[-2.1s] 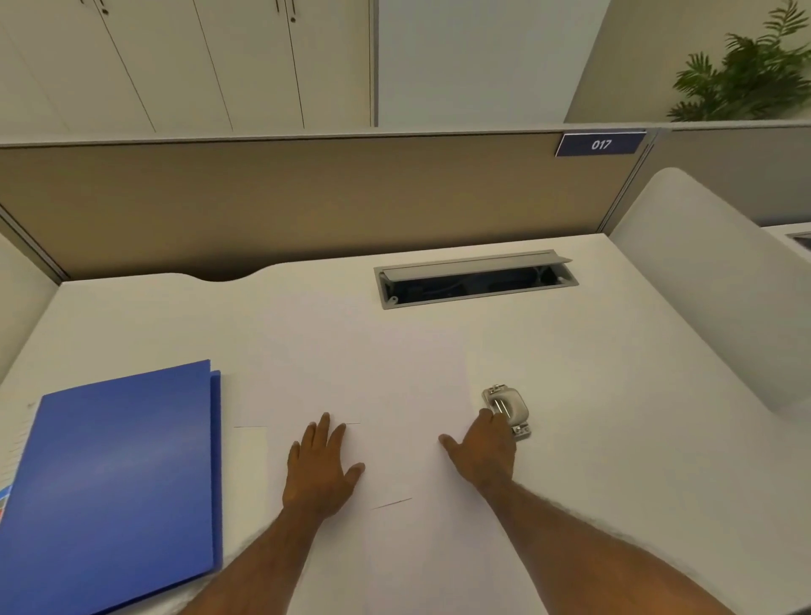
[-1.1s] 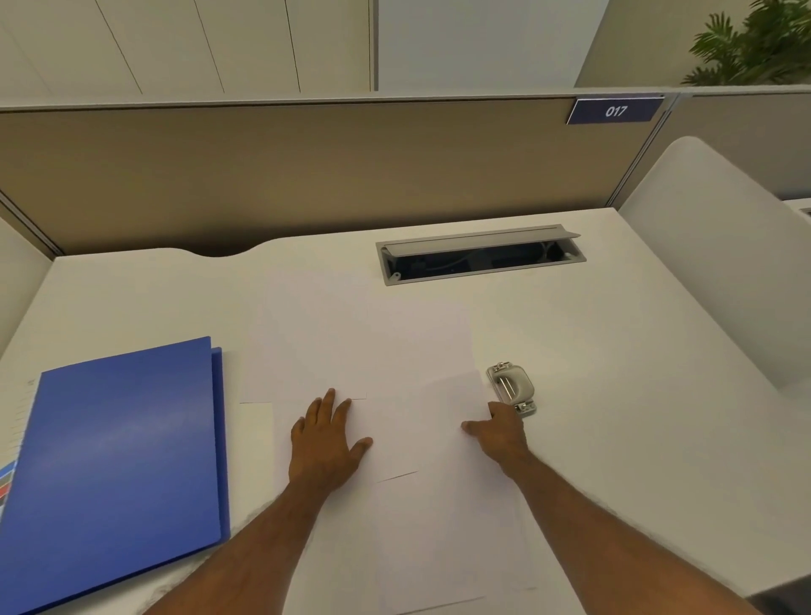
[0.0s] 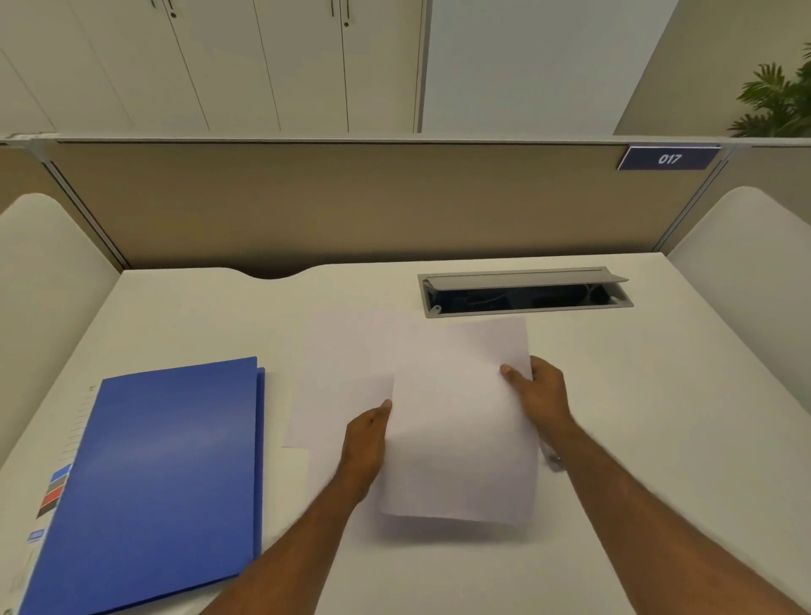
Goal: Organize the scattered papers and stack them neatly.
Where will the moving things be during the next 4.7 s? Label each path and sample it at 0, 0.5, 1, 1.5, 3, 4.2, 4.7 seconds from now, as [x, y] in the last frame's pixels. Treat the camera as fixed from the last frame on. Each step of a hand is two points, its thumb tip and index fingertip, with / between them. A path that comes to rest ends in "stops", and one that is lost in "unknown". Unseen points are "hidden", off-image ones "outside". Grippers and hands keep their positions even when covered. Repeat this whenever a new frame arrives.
stack of white paper: [459, 425] [437, 430] [454, 430] [460, 433] [400, 442] [467, 446] [404, 454]
white paper sheet: [327, 476] [327, 476] [327, 476] [327, 476] [327, 476] [357, 461] hidden
left hand: [387, 401]/[399, 428] [376, 393]/[376, 400] [332, 387]/[294, 392] [352, 384]/[292, 386] [356, 425]/[354, 411] [354, 428]/[310, 407] [341, 410]/[344, 406]
right hand: [504, 364]/[507, 362] [482, 412]/[481, 402] [497, 411]/[497, 398] [504, 413]/[504, 401] [447, 406]/[461, 403] [505, 426]/[504, 413] [441, 425]/[441, 417]

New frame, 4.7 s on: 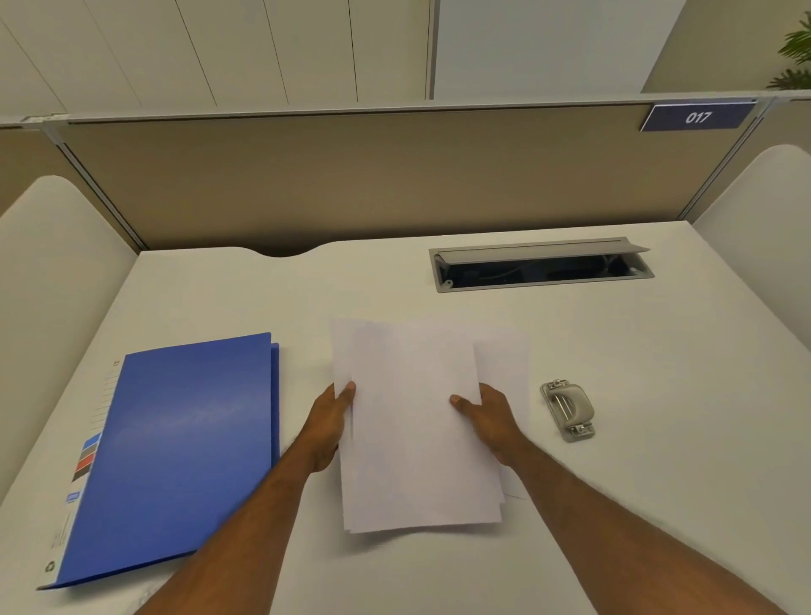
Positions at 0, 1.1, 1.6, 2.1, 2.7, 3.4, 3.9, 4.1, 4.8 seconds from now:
stack of white paper: [416, 425] [378, 419] [377, 424] [381, 422] [398, 424] [410, 385] [457, 333] [461, 362] [452, 367]
white paper sheet: [506, 361] [489, 393] [485, 395] [495, 333] hidden hidden hidden hidden hidden
left hand: [352, 381]/[356, 378] [337, 398]/[327, 383] [335, 402]/[325, 387] [338, 402]/[330, 388] [350, 396]/[345, 390] [370, 371]/[366, 352] [407, 352]/[402, 326] [413, 368]/[406, 342] [399, 365]/[403, 353]
right hand: [453, 396]/[452, 389] [476, 404]/[531, 403] [488, 408]/[533, 405] [556, 316]/[558, 308] [451, 409]/[455, 401] [462, 370]/[462, 367] [516, 339]/[517, 327] [514, 360]/[513, 345] [511, 369]/[514, 386]

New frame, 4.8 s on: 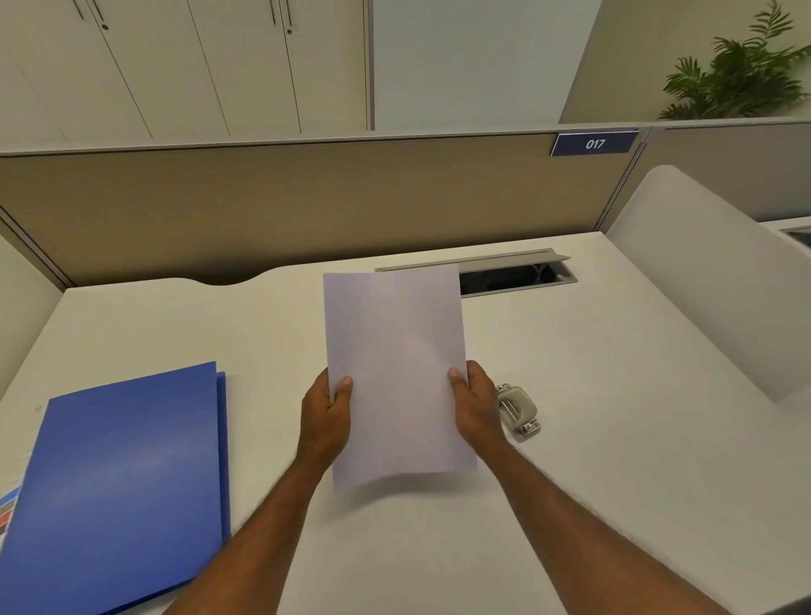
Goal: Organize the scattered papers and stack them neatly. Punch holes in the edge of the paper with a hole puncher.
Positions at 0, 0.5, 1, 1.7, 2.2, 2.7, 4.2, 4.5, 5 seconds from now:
grey metal hole puncher: [517, 411] [517, 411] [513, 410] [502, 416] stops
stack of white paper: [398, 375] [411, 424] [422, 437] [435, 439] [448, 443] [450, 444] [446, 436] stops
left hand: [346, 379]/[350, 367] [367, 424]/[360, 414] [375, 431]/[371, 418] [391, 432]/[384, 420] [407, 436]/[399, 422] [410, 436]/[404, 422] [407, 426]/[398, 416] stops
right hand: [453, 372]/[457, 388] [453, 401]/[454, 413] [527, 397]/[526, 392] [511, 408]/[510, 401] [511, 409]/[511, 401] [509, 410]/[508, 404] [506, 412]/[525, 423] [507, 413]/[527, 422] [504, 416]/[539, 423]

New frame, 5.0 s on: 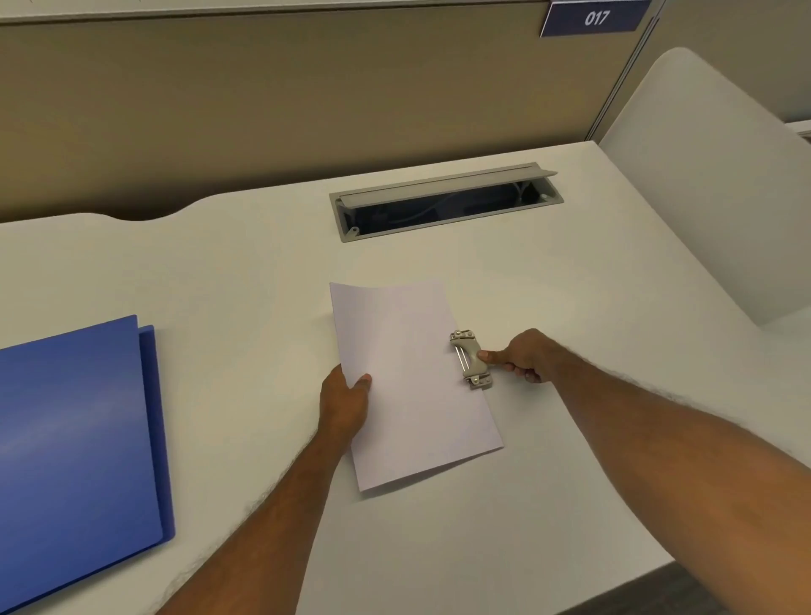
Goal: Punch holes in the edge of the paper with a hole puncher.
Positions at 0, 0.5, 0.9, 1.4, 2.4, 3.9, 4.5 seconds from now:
blue ring binder folder: [70, 453] [70, 453] [70, 453] [70, 453] [70, 453] [70, 453] [106, 436]
stack of white paper: [409, 383] [409, 383] [371, 390] [348, 394] [313, 404] [327, 400] [327, 400]
left hand: [365, 376]/[356, 363] [365, 374]/[356, 364] [324, 384]/[316, 372] [305, 386]/[300, 372] [242, 390]/[244, 408] [233, 425]/[228, 407] [25, 509]/outside
right hand: [475, 358]/[513, 364] [477, 352]/[512, 358] [486, 349]/[489, 358] [384, 407]/[388, 398] [366, 396]/[354, 378] [371, 402]/[385, 388] [173, 482]/[194, 450]

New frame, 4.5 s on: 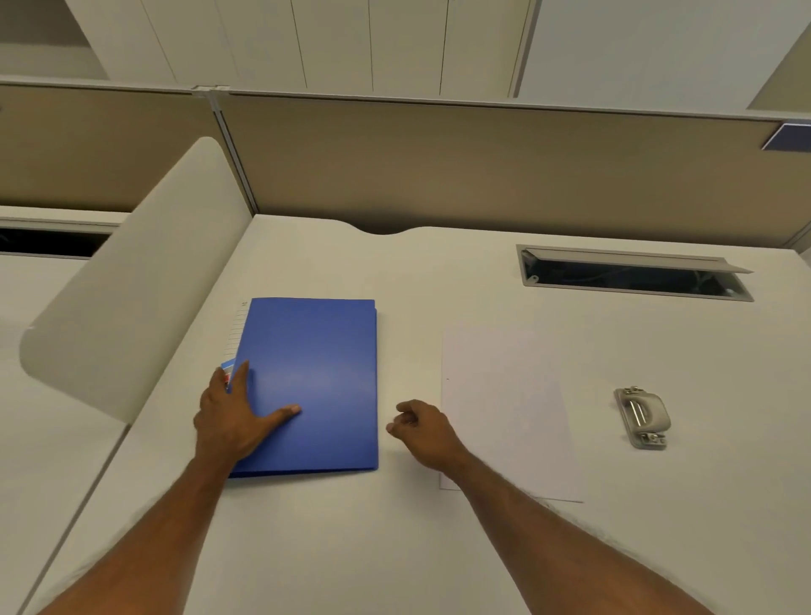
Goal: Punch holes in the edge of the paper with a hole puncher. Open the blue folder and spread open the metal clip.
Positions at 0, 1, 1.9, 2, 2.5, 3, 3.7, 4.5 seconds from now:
blue ring binder folder: [304, 383] [330, 385] [252, 384] [254, 385] [255, 380] [254, 386] [254, 383] [259, 392]
left hand: [297, 406]/[245, 364] [265, 438]/[256, 397] [278, 426]/[266, 413] [284, 409]/[271, 404] [284, 407]/[284, 402] [277, 406]/[284, 402] [275, 406]/[284, 405] [449, 433]/[450, 405]
right hand: [387, 426]/[396, 410] [377, 456]/[386, 414] [381, 455]/[399, 414] [382, 455]/[399, 415] [308, 415]/[308, 401] [294, 401]/[294, 407] [306, 399]/[298, 408] [538, 405]/[557, 402]

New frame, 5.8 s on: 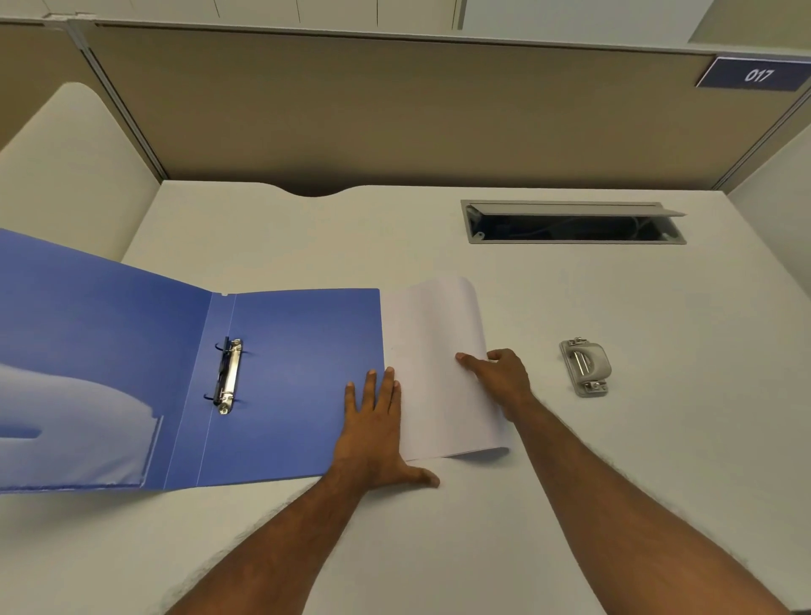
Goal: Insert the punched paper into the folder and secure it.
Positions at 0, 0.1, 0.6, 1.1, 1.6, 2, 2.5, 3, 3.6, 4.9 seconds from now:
stack of white paper: [438, 368] [438, 367] [439, 368] [441, 359] [459, 355] [470, 345] [407, 302] [333, 294] [307, 351] [293, 357]
left hand: [439, 478]/[393, 377] [444, 470]/[393, 377] [440, 448]/[395, 375] [423, 446]/[423, 430] [433, 427]/[431, 424] [417, 383]/[402, 364] [327, 311]/[341, 307] [254, 326]/[266, 323] [188, 351]/[191, 353] [229, 332]/[218, 339]
right hand: [457, 353]/[483, 359] [457, 356]/[487, 357] [456, 370]/[488, 371] [452, 370]/[490, 369] [496, 375]/[500, 371] [514, 381]/[513, 366] [455, 344]/[455, 323] [380, 330]/[382, 313] [345, 348]/[351, 339] [325, 343]/[331, 335]

